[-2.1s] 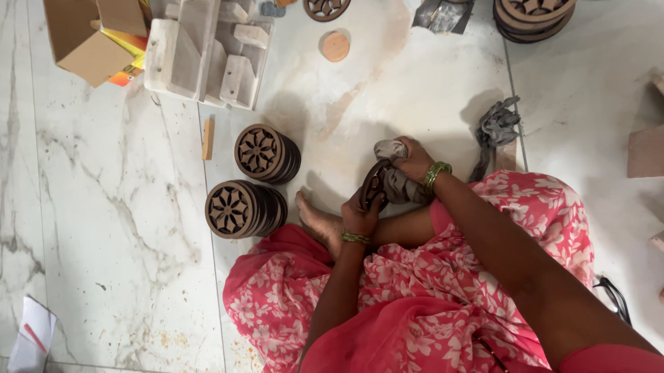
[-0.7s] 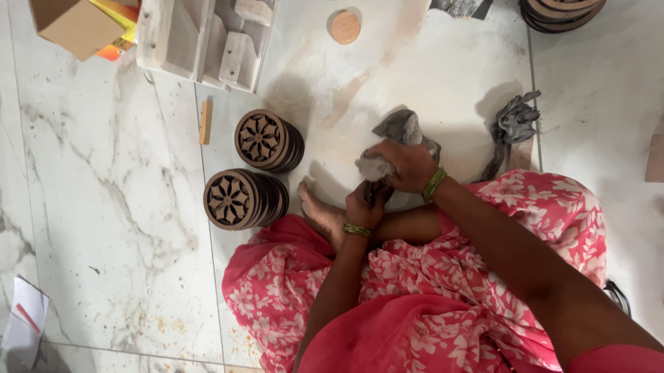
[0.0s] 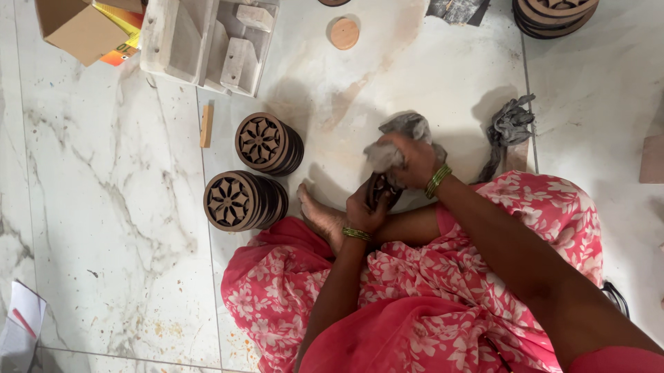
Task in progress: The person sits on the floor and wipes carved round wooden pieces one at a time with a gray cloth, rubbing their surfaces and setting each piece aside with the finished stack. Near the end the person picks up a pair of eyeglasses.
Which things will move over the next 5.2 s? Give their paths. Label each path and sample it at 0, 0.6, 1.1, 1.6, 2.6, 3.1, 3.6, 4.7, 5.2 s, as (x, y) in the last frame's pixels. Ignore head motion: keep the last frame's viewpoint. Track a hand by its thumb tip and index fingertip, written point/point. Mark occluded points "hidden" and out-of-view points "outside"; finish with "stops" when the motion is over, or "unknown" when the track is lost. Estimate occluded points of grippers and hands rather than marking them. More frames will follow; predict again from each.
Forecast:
gray wiping cloth: (394, 145) (405, 156) (399, 147) (422, 143) (483, 180) (496, 210) (483, 210) (485, 203) (472, 208)
carved round wooden disc: (379, 189) (384, 182) (382, 196) (368, 183) (243, 194) (246, 193) (245, 195) (241, 200) (241, 200)
carved round wooden disc: (260, 141) (260, 141) (260, 141) (260, 141) (260, 141) (260, 141) (260, 141) (260, 141) (276, 139)
left hand: (386, 193)/(378, 182) (391, 191)/(382, 177) (391, 195)/(384, 186) (376, 186)/(370, 170) (307, 185)/(242, 167) (304, 191)/(249, 169) (301, 190)/(241, 172) (326, 144)/(275, 109) (322, 150)/(272, 115)
right hand: (389, 167)/(382, 141) (399, 160)/(394, 138) (394, 176)/(381, 156) (420, 160)/(414, 131) (495, 217)/(490, 186) (510, 266)/(501, 234) (494, 261)/(489, 226) (490, 250)/(487, 218) (480, 254)/(477, 220)

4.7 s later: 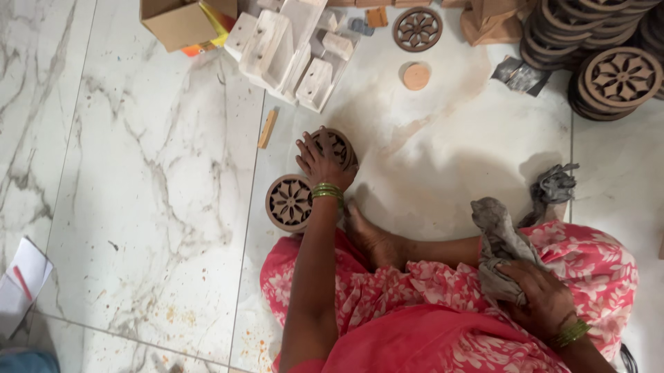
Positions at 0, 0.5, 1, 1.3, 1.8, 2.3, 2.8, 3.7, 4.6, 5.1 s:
gray wiping cloth: (502, 252) (489, 254) (469, 237) (469, 201) (422, 204) (424, 203) (423, 203) (418, 199) (414, 190) (426, 185)
carved round wooden disc: (330, 149) (332, 155) (368, 162) (392, 200) (404, 219) (399, 211) (402, 222) (402, 223) (405, 226) (414, 220)
left hand: (358, 167)/(319, 125) (351, 172)/(311, 130) (370, 173)/(338, 133) (378, 197)/(374, 180) (396, 216)/(395, 212) (395, 216)/(395, 202) (399, 224)/(401, 210) (399, 225)/(402, 213) (398, 212)/(397, 203) (406, 219)/(404, 201)
right hand: (500, 297)/(504, 266) (489, 299)/(494, 266) (475, 267)/(478, 232) (466, 207)/(487, 177) (416, 227)/(398, 203) (418, 209)/(424, 176) (419, 221)/(403, 203) (416, 213)/(407, 198) (409, 206)/(401, 188) (424, 194)/(418, 177)

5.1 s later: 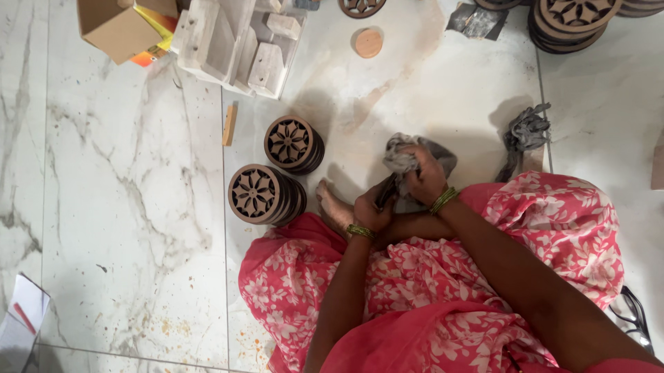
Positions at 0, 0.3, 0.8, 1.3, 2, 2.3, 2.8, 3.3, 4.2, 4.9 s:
gray wiping cloth: (409, 157) (405, 162) (416, 157) (414, 170) (413, 166) (412, 160) (415, 174) (411, 157) (419, 172) (421, 175)
carved round wooden disc: (386, 192) (387, 199) (395, 192) (396, 191) (395, 192) (393, 198) (397, 193) (393, 197) (399, 190) (401, 192)
left hand: (394, 196)/(390, 178) (396, 194)/(392, 189) (401, 199)/(397, 181) (401, 199)/(396, 181) (402, 199)/(398, 182) (401, 203)/(395, 182) (403, 199)/(396, 180) (402, 202)/(396, 187) (405, 202)/(398, 186) (408, 202)/(400, 185)
right hand: (408, 168)/(398, 151) (405, 178)/(393, 163) (418, 167)/(407, 151) (419, 168)/(415, 150) (418, 164)/(408, 148) (410, 177)/(400, 163) (419, 166)/(415, 149) (413, 172)/(403, 155) (421, 166)/(420, 150) (422, 167)/(416, 152)

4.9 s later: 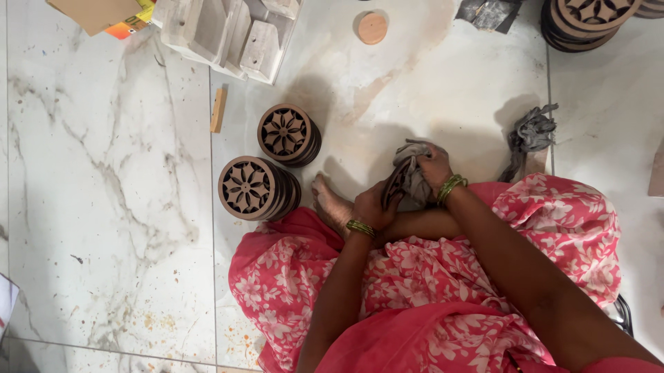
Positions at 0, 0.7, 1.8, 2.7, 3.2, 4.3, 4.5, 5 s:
gray wiping cloth: (414, 168) (412, 165) (391, 161) (404, 161) (387, 159) (411, 140) (391, 151) (420, 113)
carved round wooden disc: (394, 184) (393, 184) (375, 201) (387, 184) (378, 194) (373, 164) (384, 164) (399, 143)
left hand: (401, 195)/(393, 178) (398, 196)/(392, 180) (388, 200)/(379, 194) (389, 195)/(383, 178) (387, 195)/(379, 186) (370, 162)/(369, 157) (371, 164)/(369, 149) (377, 141)/(391, 147)
right hand: (416, 159)/(410, 144) (412, 159)/(404, 146) (393, 181)/(384, 167) (404, 161)/(402, 144) (394, 173)/(388, 158) (406, 158)/(401, 133) (399, 166)/(386, 148) (431, 134)/(422, 105)

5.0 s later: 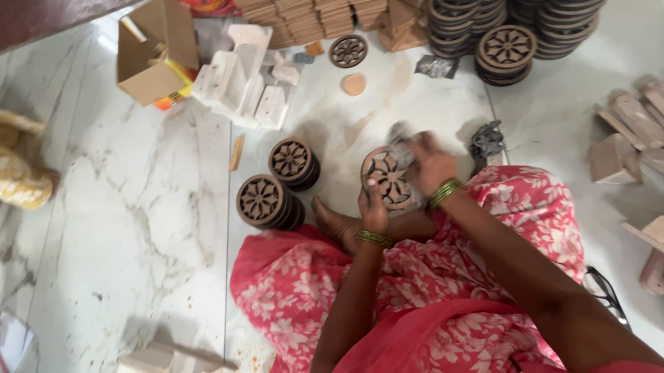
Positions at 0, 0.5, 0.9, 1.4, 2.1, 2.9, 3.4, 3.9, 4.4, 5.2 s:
gray wiping cloth: (405, 153) (439, 147) (462, 155) (473, 165) (468, 166) (462, 163) (460, 163) (453, 166) (448, 173) (453, 184)
carved round wooden disc: (389, 178) (401, 171) (428, 174) (439, 185) (437, 192) (435, 191) (435, 191) (429, 193) (426, 200) (431, 209)
white wooden bracket: (171, 362) (171, 362) outside outside (221, 280) (239, 171) stops
white wooden bracket: hidden hidden hidden hidden hidden outside outside outside (225, 279) (226, 225)
left hand: (370, 176)/(383, 184) (267, 218)/(241, 208) (198, 347)/outside (187, 368)/outside (235, 273)/(203, 279) outside outside (243, 369)/outside (266, 278)/(246, 277) (260, 249)/(241, 245)
right hand: (417, 170)/(405, 147) (425, 156)/(438, 138) (448, 163)/(463, 141) (458, 171)/(469, 153) (455, 177)/(460, 163) (451, 172)/(459, 156) (449, 175)/(453, 172) (442, 176)/(450, 156) (439, 184)/(445, 162) (445, 193)/(449, 167)

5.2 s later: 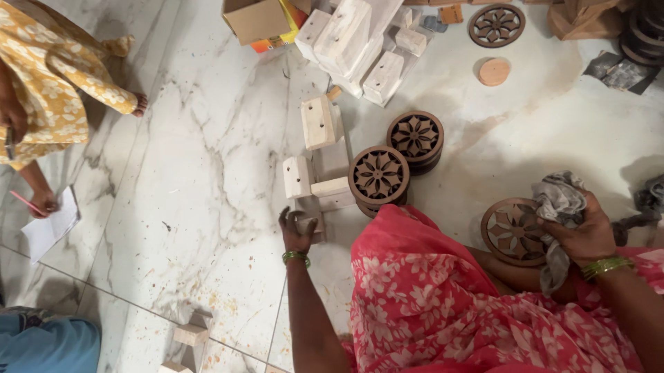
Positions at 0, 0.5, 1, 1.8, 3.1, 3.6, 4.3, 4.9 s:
gray wiping cloth: (558, 212) (593, 206) (602, 208) (552, 210) (518, 185) (498, 201) (511, 192) (496, 197)
carved round wooden disc: (518, 232) (545, 225) (550, 227) (510, 224) (475, 200) (472, 202) (485, 202) (489, 225)
white wooden bracket: (303, 197) (309, 212) stops
white wooden bracket: (185, 347) (185, 347) (185, 347) (302, 161) (315, 161) stops
left hand: (315, 218)/(298, 208) (218, 325)/(179, 350) unknown
right hand: (543, 219)/(559, 192) (568, 211)/(588, 189) (578, 211)/(594, 195) (535, 214)/(554, 190) (511, 199)/(520, 164) (499, 203)/(496, 181) (512, 196)/(511, 172) (514, 213)/(511, 188)

